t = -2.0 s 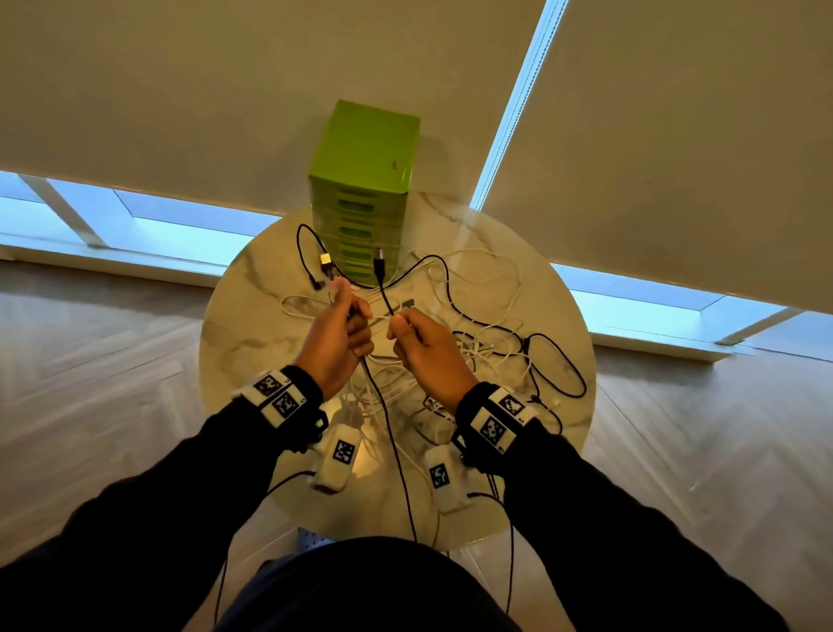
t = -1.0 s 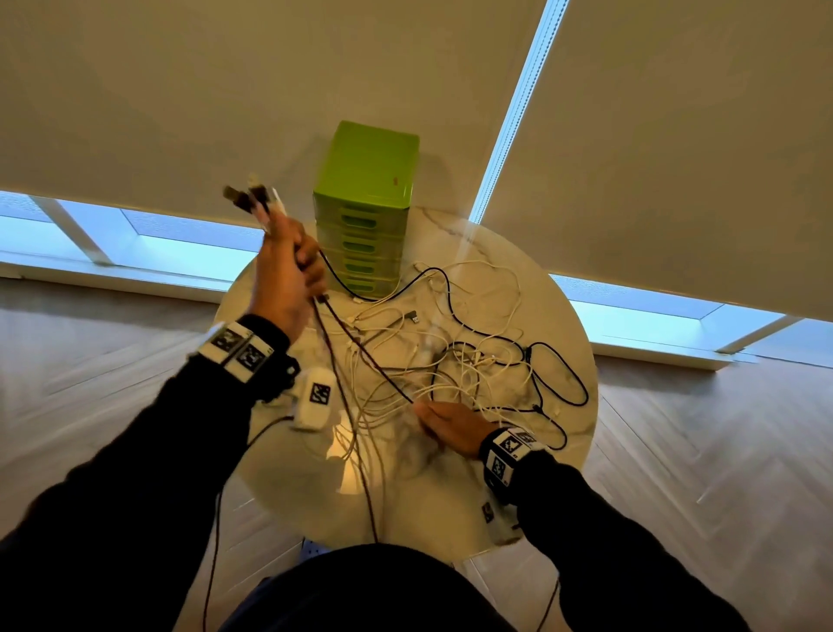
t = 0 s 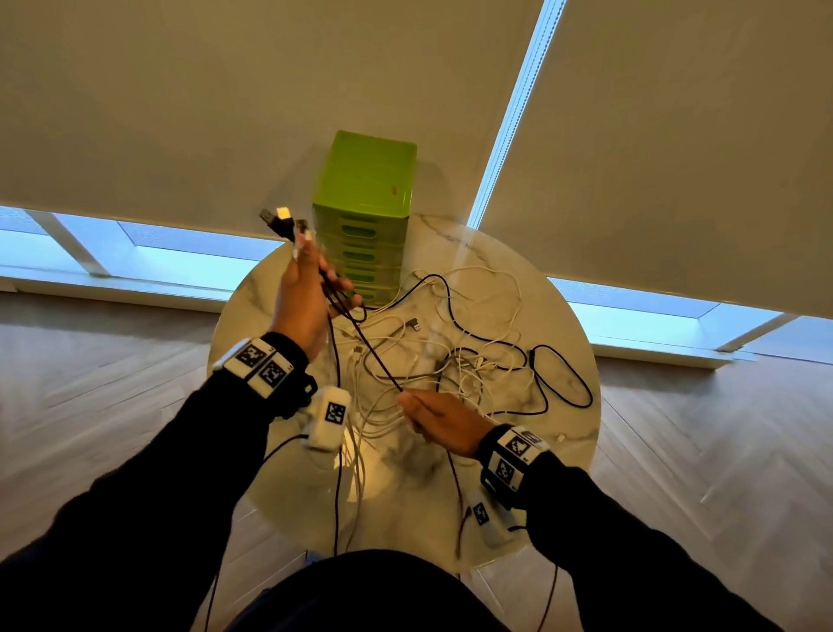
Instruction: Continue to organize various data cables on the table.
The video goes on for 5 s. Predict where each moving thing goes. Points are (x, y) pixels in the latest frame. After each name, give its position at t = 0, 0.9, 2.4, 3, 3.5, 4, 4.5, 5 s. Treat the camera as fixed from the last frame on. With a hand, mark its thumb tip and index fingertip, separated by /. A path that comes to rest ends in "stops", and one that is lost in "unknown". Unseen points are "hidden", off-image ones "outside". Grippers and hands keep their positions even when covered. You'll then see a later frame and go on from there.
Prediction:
bundle of data cables: (316, 274) (360, 289) (634, 433) (610, 401) (619, 396) (583, 375) (499, 310) (442, 334)
left hand: (303, 235)/(324, 265) (368, 274)/(384, 263) (665, 401)/(673, 434) (638, 374)/(652, 402) (646, 357)/(649, 388) (616, 321)/(609, 354) (490, 216)/(502, 255) (452, 255)/(447, 293)
right hand: (401, 396)/(414, 424) (401, 342)/(406, 365) (626, 492)/(619, 467) (668, 457)/(657, 454) (602, 536)/(622, 470) (585, 464)/(601, 485) (479, 476)/(494, 426) (480, 460)/(498, 441)

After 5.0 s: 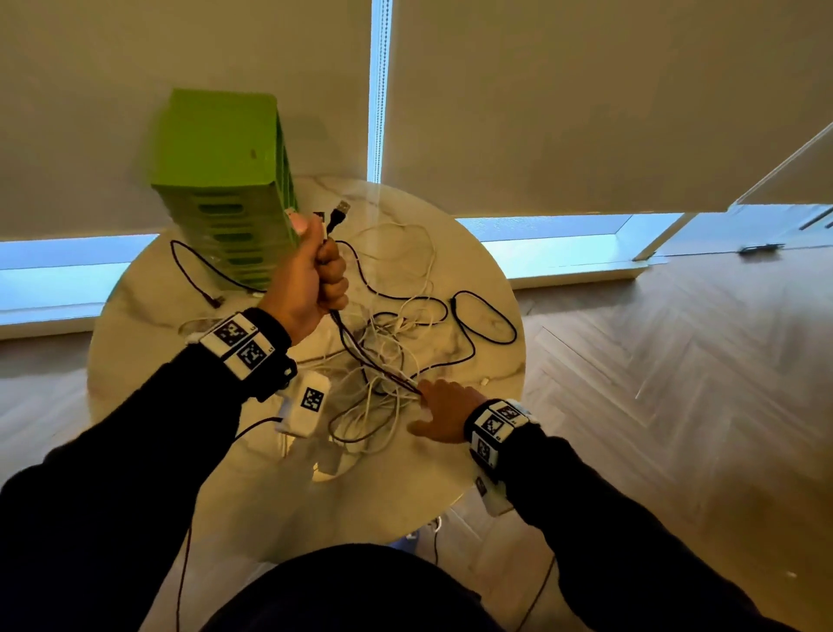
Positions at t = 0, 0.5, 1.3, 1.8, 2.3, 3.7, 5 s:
bundle of data cables: (333, 306) (281, 331) (231, 358) (255, 359) (277, 355) (170, 313) (218, 307)
grey data cable: hidden (327, 351) (277, 349) (277, 312) (325, 285) (270, 315) (256, 288)
left hand: (315, 218)/(316, 262) (269, 254)/(266, 288) (227, 299)/(223, 328) (242, 295)/(274, 317) (263, 290)/(299, 302) (138, 224)/(149, 267) (231, 270)/(255, 295)
right hand: (405, 423)/(423, 399) (350, 352)/(348, 331) (284, 367)/(286, 354) (290, 311)/(291, 316) (326, 303)/(328, 317) (345, 319)/(353, 339) (267, 286)/(277, 305)

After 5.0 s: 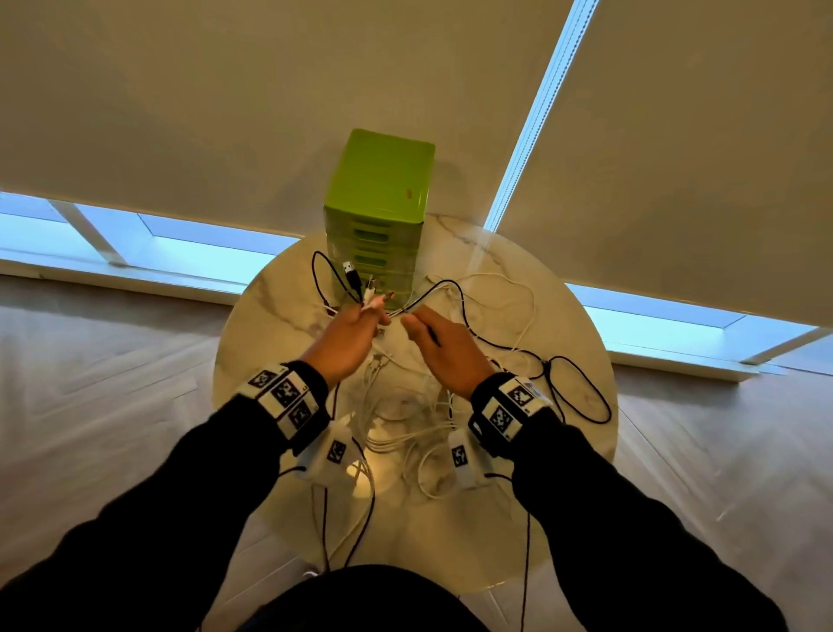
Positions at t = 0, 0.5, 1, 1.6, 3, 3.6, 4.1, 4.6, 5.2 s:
bundle of data cables: (358, 326) (342, 283) (448, 311) (671, 444) (603, 409) (449, 369) (324, 302) (303, 362) (301, 362)
grey data cable: (394, 317) (410, 308) (481, 331) (686, 483) (600, 477) hidden hidden hidden hidden
white data cable: hidden hidden hidden hidden hidden hidden hidden (356, 329) (350, 304)
left hand: (379, 296)/(390, 322) (350, 234)/(364, 251) (470, 264)/(483, 283) (714, 442)/(715, 456) (630, 374)/(640, 422) (454, 313)/(448, 344) (305, 221)/(301, 226) (326, 307)/(323, 318) (324, 323)/(312, 330)
right hand: (406, 318)/(409, 337) (450, 365)/(461, 388) (474, 423)/(458, 357) (676, 477)/(674, 476) (557, 498)/(576, 431) (492, 468)/(524, 480) (354, 465)/(370, 451) (371, 376)/(381, 387) (362, 348)/(363, 343)

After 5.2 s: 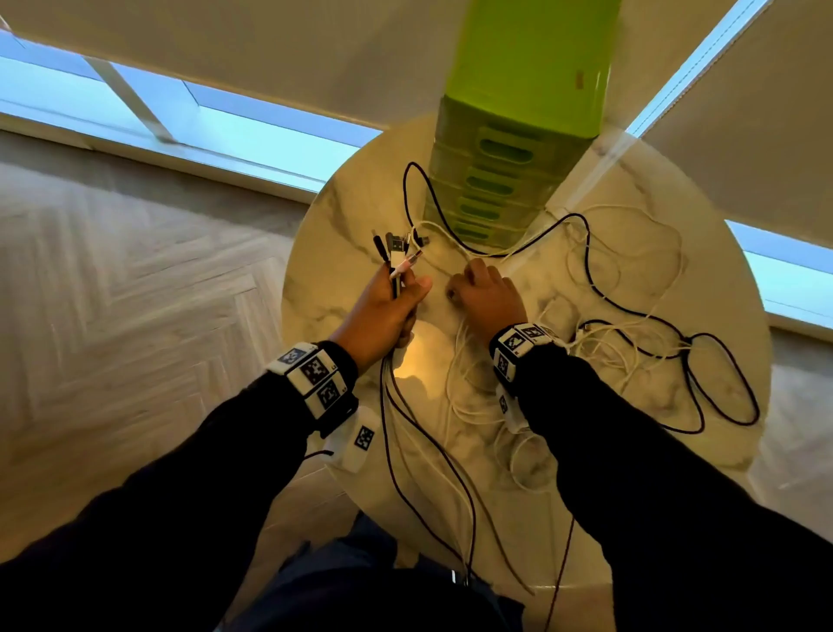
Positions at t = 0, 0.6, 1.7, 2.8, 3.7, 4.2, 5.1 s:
bundle of data cables: (393, 326) (451, 318) (545, 381) (434, 317) (422, 295) (462, 308) (633, 346)
white data cable: (456, 248) (545, 240) (653, 342) (560, 279) (537, 322) (545, 344) (719, 403)
left hand: (426, 277)/(409, 285) (490, 244)/(486, 258) (596, 322)/(597, 327) (457, 246)/(483, 297) (451, 221)/(461, 269) (496, 249)/(496, 282) (701, 309)/(706, 338)
right hand: (454, 296)/(455, 287) (563, 221)/(546, 220) (566, 345)/(565, 337) (555, 275)/(546, 303) (562, 287)/(556, 302) (521, 339)/(521, 370) (665, 404)/(679, 398)

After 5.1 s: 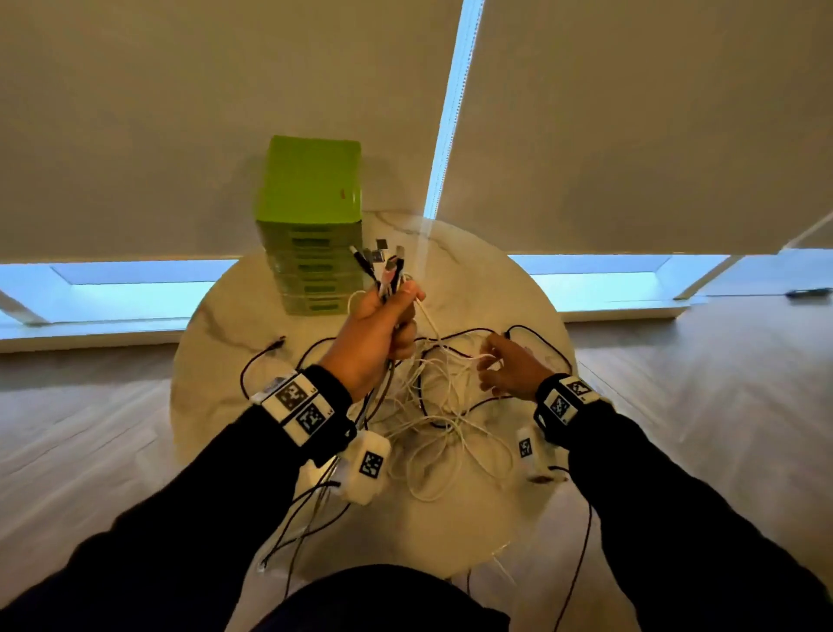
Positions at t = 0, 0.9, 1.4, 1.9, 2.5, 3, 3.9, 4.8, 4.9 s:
bundle of data cables: (387, 319) (559, 380) (534, 362) (543, 392) (447, 305) (392, 347) (311, 383) (314, 382) (324, 383)
white data cable: (436, 332) (592, 461) (603, 522) (554, 436) hidden hidden hidden hidden hidden
white data cable: hidden hidden hidden hidden hidden hidden (404, 371) (354, 338) (348, 297)
left hand: (411, 287)/(418, 301) (591, 333)/(598, 361) (566, 324)/(559, 355) (577, 329)/(572, 365) (444, 231)/(443, 256) (392, 262)/(392, 299) (308, 308)/(304, 341) (318, 317)/(316, 339) (324, 315)/(344, 334)
right hand: (480, 372)/(482, 363) (600, 508)/(619, 481) (629, 407)/(615, 430) (498, 463)/(512, 392) (528, 415)/(548, 427) (380, 522)/(396, 492) (419, 379)/(423, 370) (356, 312)/(361, 323) (360, 294)/(361, 310)

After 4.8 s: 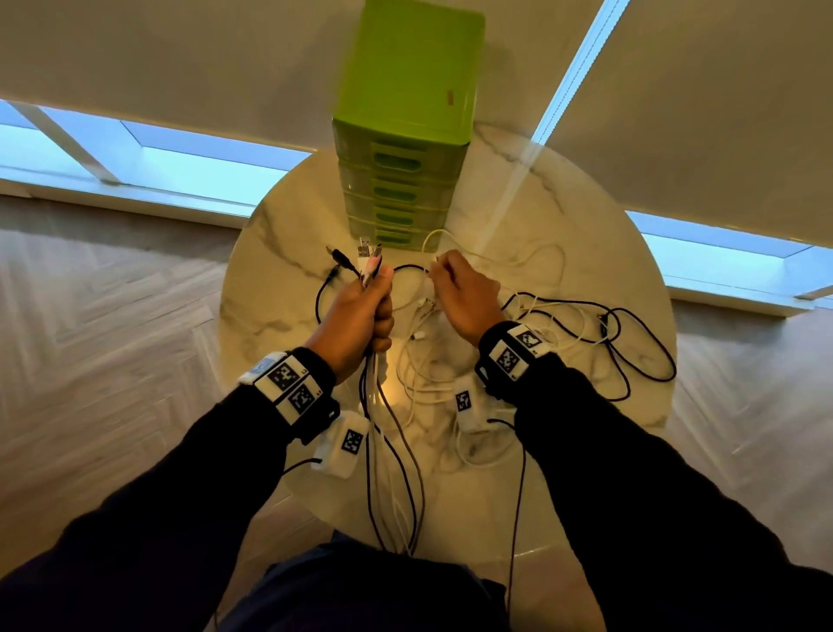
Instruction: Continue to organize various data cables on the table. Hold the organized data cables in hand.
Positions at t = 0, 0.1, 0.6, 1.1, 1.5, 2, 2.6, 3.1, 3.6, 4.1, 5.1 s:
bundle of data cables: (371, 345) (382, 347) (446, 343) (458, 363) (459, 368) (431, 346) (404, 320) (391, 319) (356, 288) (386, 290) (382, 269)
white data cable: (423, 293) (430, 248) (489, 327) (483, 332) (480, 349) (471, 372) (461, 282) (440, 332) (446, 250) (432, 299) (435, 309)
left hand: (388, 266)/(382, 294) (396, 265)/(415, 292) (486, 306)/(505, 317) (465, 287)/(490, 319) (482, 311)/(479, 334) (435, 260)/(438, 312) (425, 274)/(444, 312) (387, 227)/(404, 274) (390, 236)/(413, 249) (420, 246)/(425, 233) (417, 211)/(428, 223)
right hand: (432, 261)/(435, 277) (447, 247)/(442, 267) (467, 356)/(469, 360) (490, 368)/(489, 374) (489, 375)/(483, 371) (470, 381)/(488, 392) (468, 300)/(470, 341) (455, 354)/(465, 385) (489, 271)/(489, 302) (426, 320)/(440, 347) (429, 354)/(434, 350)

